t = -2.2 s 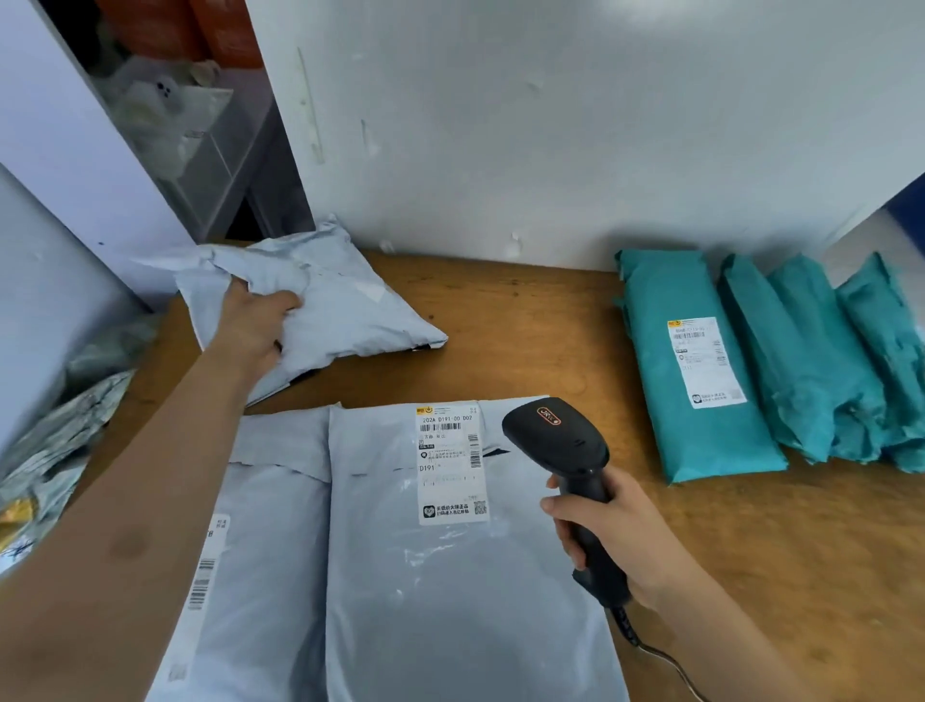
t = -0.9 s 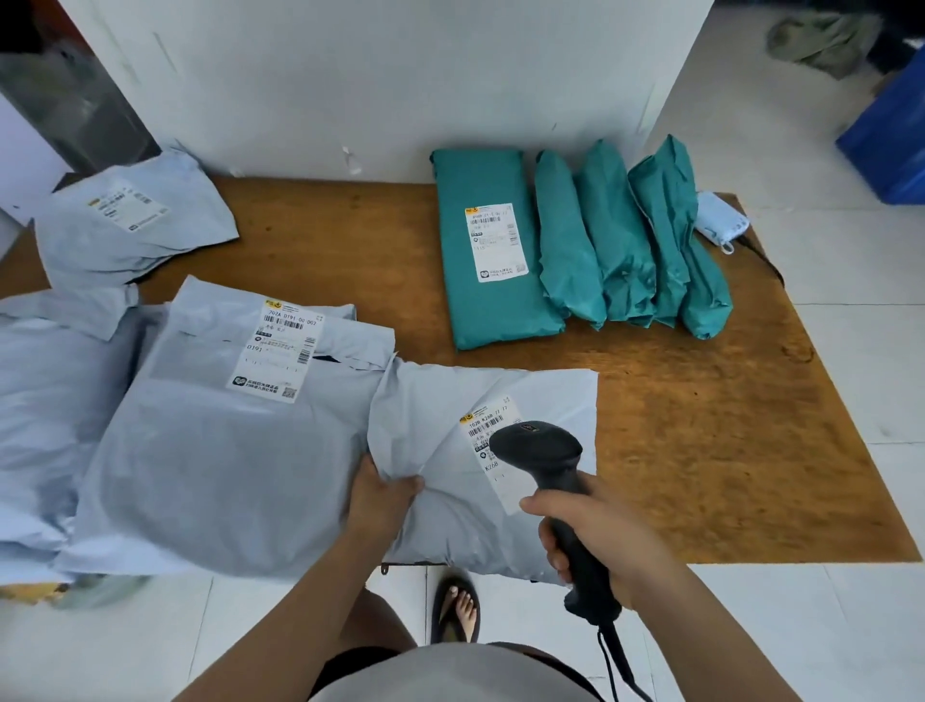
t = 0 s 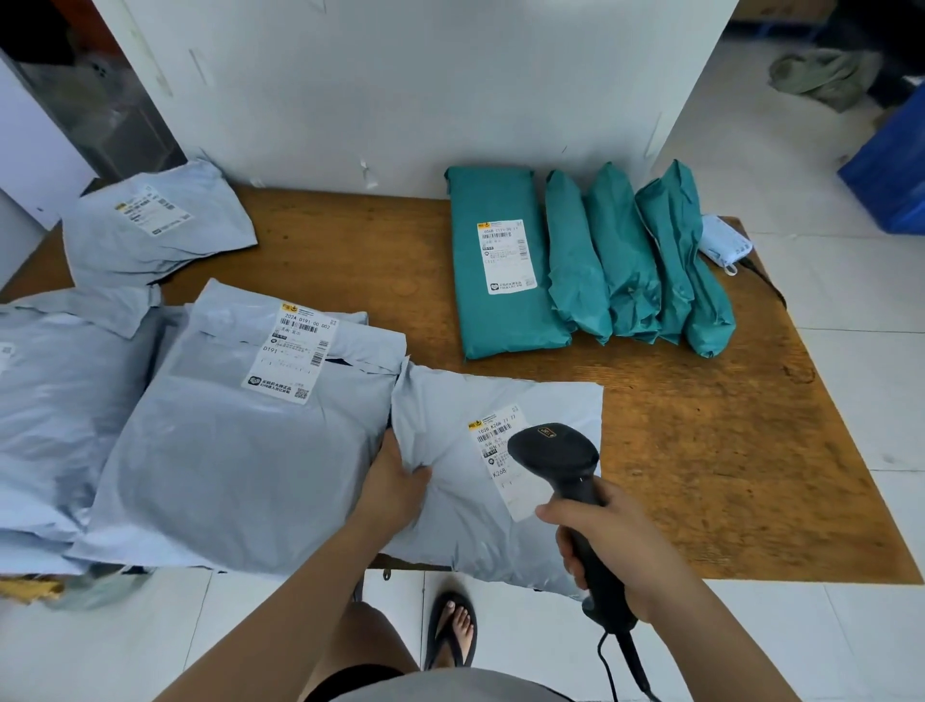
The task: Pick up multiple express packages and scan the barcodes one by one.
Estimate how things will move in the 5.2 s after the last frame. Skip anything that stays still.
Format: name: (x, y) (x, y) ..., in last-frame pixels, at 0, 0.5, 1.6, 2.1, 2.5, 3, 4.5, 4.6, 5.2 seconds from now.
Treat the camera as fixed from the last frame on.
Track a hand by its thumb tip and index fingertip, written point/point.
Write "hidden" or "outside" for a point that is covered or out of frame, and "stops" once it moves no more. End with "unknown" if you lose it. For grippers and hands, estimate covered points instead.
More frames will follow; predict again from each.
black handheld barcode scanner: (574, 492) (546, 416) (315, 322) (296, 322) (322, 282) (562, 352) (536, 473) (534, 472) (563, 401)
large pale gray mailer bag: (488, 472) (302, 403) (207, 398) stops
small pale gray mailer bag: (156, 226) (156, 226) (156, 226) (149, 217) (236, 152) (454, 363) (478, 461) (477, 461) (360, 357)
left hand: (428, 457)/(410, 414) (220, 340)/(200, 290) (102, 250)/(81, 232) (181, 253)/(166, 238) (197, 165)/(209, 154) (459, 439)/(479, 383) (441, 484)/(386, 476) (439, 484)/(389, 476) (300, 368)/(300, 339)
right hand: (538, 514)/(552, 512) (496, 428)/(512, 438) (278, 338)/(297, 338) (266, 340)/(278, 330) (283, 299)/(300, 299) (516, 351)/(531, 360) (507, 495)/(515, 487) (506, 493)/(514, 488) (519, 412)/(534, 419)

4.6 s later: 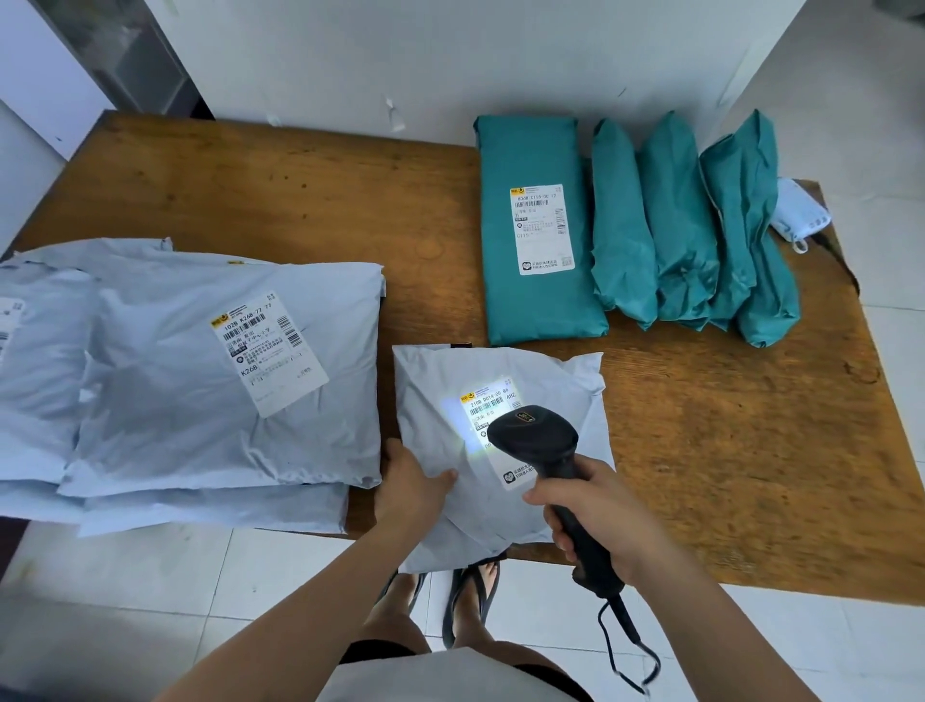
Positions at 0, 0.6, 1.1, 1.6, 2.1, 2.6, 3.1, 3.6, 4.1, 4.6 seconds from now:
black handheld barcode scanner: (556, 478) (598, 411) (528, 422) (510, 390) (632, 385) (662, 401) (572, 417) (570, 440) (591, 459) (603, 422)
small pale gray mailer bag: (496, 446) (374, 350) (195, 362) stops
long flat teal package: (538, 227) (538, 227) (538, 227) (538, 227) (529, 229) (509, 350) (502, 367) (496, 368) (421, 354) (424, 346)
teal package with folded flap: hidden hidden hidden hidden hidden (608, 384) (590, 368) (582, 362) (528, 349) (535, 339)
left hand: (455, 467)/(404, 454) (310, 358)/(310, 326) (139, 350)/(47, 324) (312, 294)/(283, 260) (535, 303)/(483, 302) (506, 448)/(494, 428) (476, 403)/(445, 403) (476, 408)/(462, 394) (391, 406)/(379, 371) (518, 387)/(512, 369)
right hand: (525, 497)/(534, 492) (546, 417)/(563, 427) (482, 431)/(497, 437) (462, 398)/(476, 402) (580, 380)/(597, 388) (612, 404)/(626, 408) (528, 425)/(544, 430) (527, 449)/(541, 457) (547, 466)/(563, 471) (562, 425)/(577, 430)

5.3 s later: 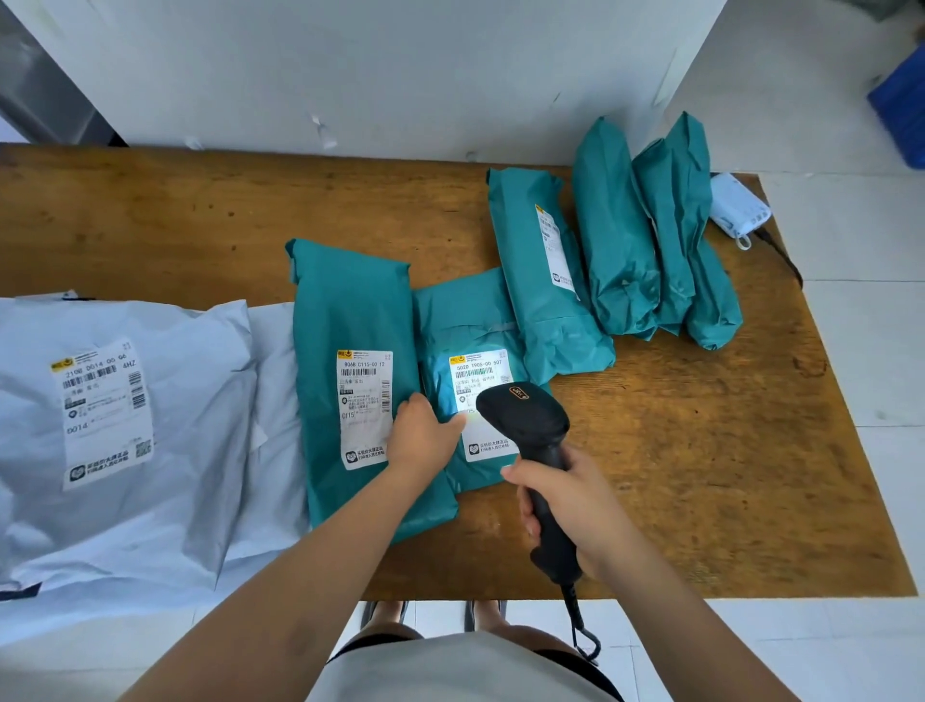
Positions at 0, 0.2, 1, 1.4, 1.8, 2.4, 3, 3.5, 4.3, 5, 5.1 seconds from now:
black handheld barcode scanner: (539, 460) (543, 461) (547, 469) (600, 459) (632, 448) (580, 459) (653, 418) (695, 451) (645, 474) (630, 467) (630, 468)
teal package with folded flap: (474, 376) (473, 376) (472, 378) (461, 391) (491, 362) (391, 447) (392, 421) stops
plump teal package: (545, 272) (545, 272) (545, 272) (545, 272) (545, 272) (545, 272) (500, 263) (557, 312) (547, 451) (539, 448) (539, 448)
left hand: (464, 412)/(430, 413) (472, 415)/(429, 412) (466, 415)/(442, 411) (414, 405)/(414, 396) (433, 379)/(428, 368) (340, 464)/(335, 448) (486, 316)/(458, 329) (568, 357)/(531, 355) (528, 441)/(498, 434) (520, 444)/(496, 427) (520, 445)/(497, 427)
right hand: (501, 468)/(508, 469) (504, 468)/(511, 471) (507, 475)/(523, 483) (554, 460)/(562, 465) (581, 445)/(593, 456) (535, 464)/(541, 470) (602, 420)/(614, 429) (644, 450)/(655, 457) (599, 475)/(610, 479) (584, 476)/(600, 482) (583, 475)/(599, 482)

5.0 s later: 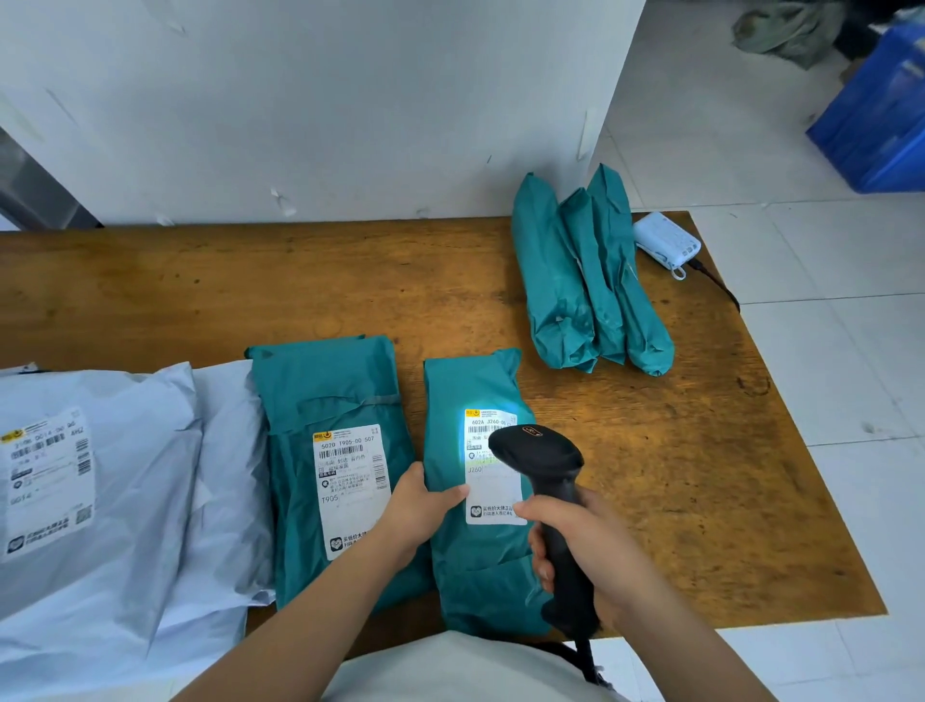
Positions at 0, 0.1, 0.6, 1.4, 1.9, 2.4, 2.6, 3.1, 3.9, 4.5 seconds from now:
black handheld barcode scanner: (554, 496) (553, 497) (564, 495) (545, 495) (643, 471) (762, 472) (739, 483) (594, 511) (594, 527) (603, 512)
plump teal package: (484, 485) (484, 485) (480, 471) (338, 441) (332, 425) stops
crumpled teal package: (552, 275) (552, 275) (552, 275) (552, 275) (552, 275) (548, 273) (538, 347) (496, 485) (484, 457) (457, 429)
left hand: (468, 483)/(447, 467) (467, 483)/(448, 468) (462, 476)/(454, 449) (404, 455)/(346, 390) (546, 368)/(501, 334) (566, 336)/(539, 319) (528, 426)/(519, 383) (499, 504)/(457, 490) (446, 462)/(421, 408) (498, 447)/(474, 381)
right hand: (510, 508)/(526, 514) (509, 508)/(525, 514) (516, 502)/(532, 508) (500, 504)/(509, 510) (590, 474)/(602, 478) (706, 463)/(720, 475) (683, 478)/(700, 494) (546, 521)/(566, 529) (546, 534)/(569, 551) (554, 513)/(570, 527)

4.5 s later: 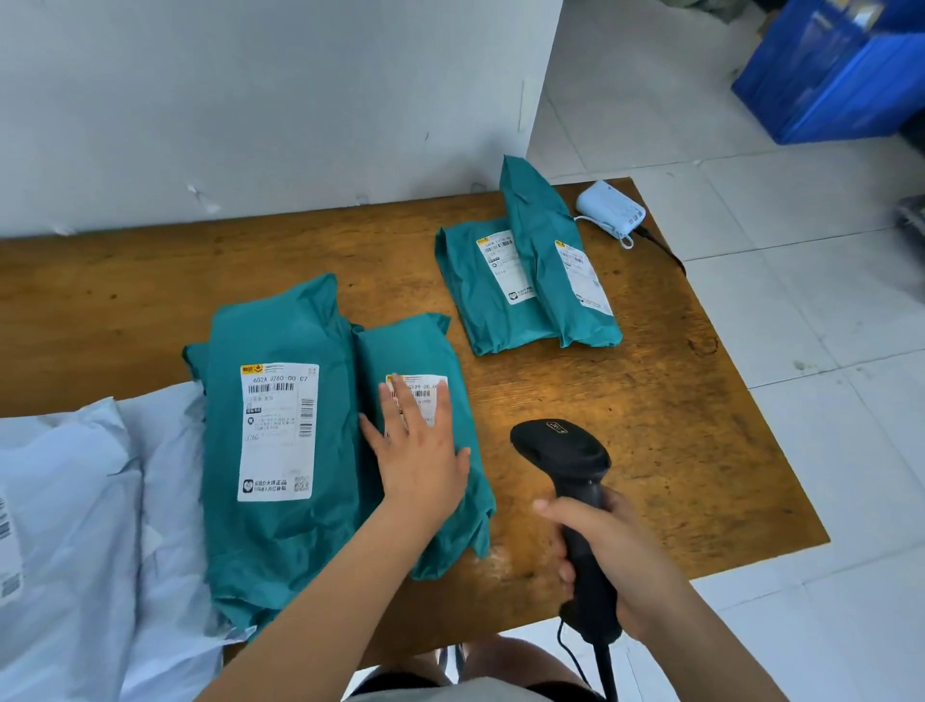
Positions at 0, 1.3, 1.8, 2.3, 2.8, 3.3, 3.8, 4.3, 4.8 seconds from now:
black handheld barcode scanner: (577, 499) (678, 432) (648, 432) (641, 438) (646, 444) (646, 444) (655, 438) (638, 434) (657, 422)
short teal package: (494, 285) (538, 422) (530, 426) (529, 425) (533, 427) (531, 428) (540, 424) (442, 396) (417, 408)
left hand: (467, 441)/(436, 377) (542, 473)/(504, 447) (537, 447)/(499, 435) (530, 448)/(500, 429) (532, 451)/(509, 424) (531, 454)/(507, 427) (520, 457)/(525, 416) (379, 434)/(399, 386) (531, 358)/(520, 327)
right hand: (530, 507)/(546, 518) (641, 446)/(653, 453) (609, 450)/(623, 448) (603, 461)/(621, 463) (609, 464)/(619, 466) (611, 465)/(618, 478) (617, 458)/(637, 465) (598, 454)/(613, 462) (614, 437)/(629, 442)

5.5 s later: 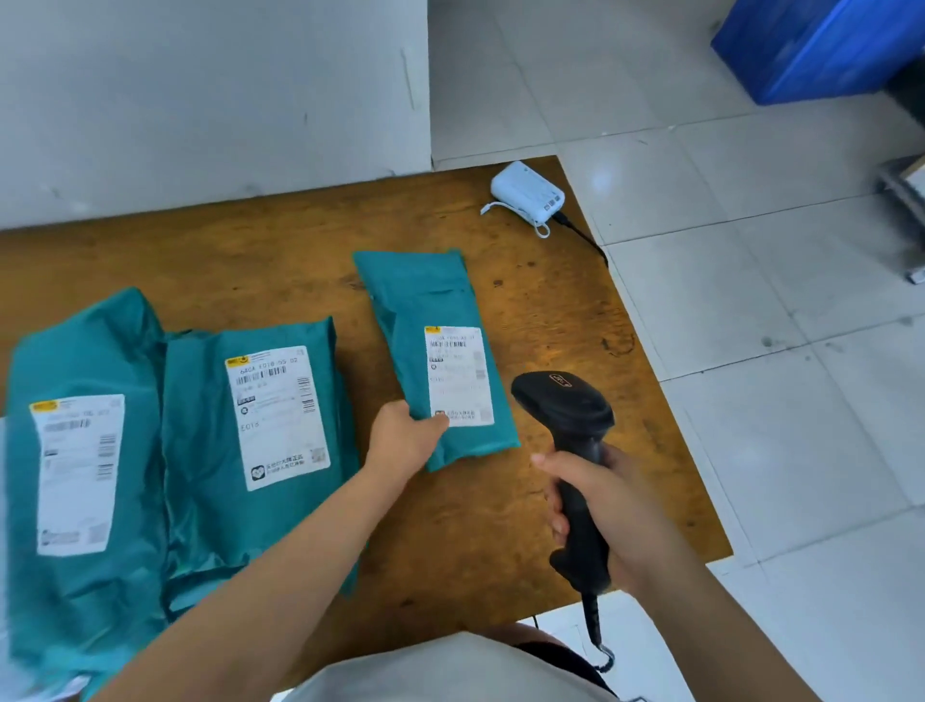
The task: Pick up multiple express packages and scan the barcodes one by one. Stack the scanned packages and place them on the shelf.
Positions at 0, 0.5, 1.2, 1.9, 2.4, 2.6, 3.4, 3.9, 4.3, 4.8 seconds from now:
black handheld barcode scanner: (575, 456) (507, 486) (502, 497) (527, 469) (528, 454) (518, 455) (504, 544) hidden hidden hidden
slim teal package: (438, 356) (424, 410) (425, 410) (433, 409) (355, 430) (250, 450) (240, 386) stops
left hand: (442, 418)/(437, 410) (431, 482)/(397, 465) (428, 481)/(402, 464) (438, 450)/(424, 438) (332, 480)/(303, 451) (234, 504)/(203, 476) outside outside outside outside
right hand: (526, 456)/(538, 469) (470, 495)/(479, 500) (469, 499)/(467, 489) (504, 468)/(514, 454) (508, 463)/(538, 439) (492, 463)/(537, 435) (186, 375)/(183, 321) outside outside outside

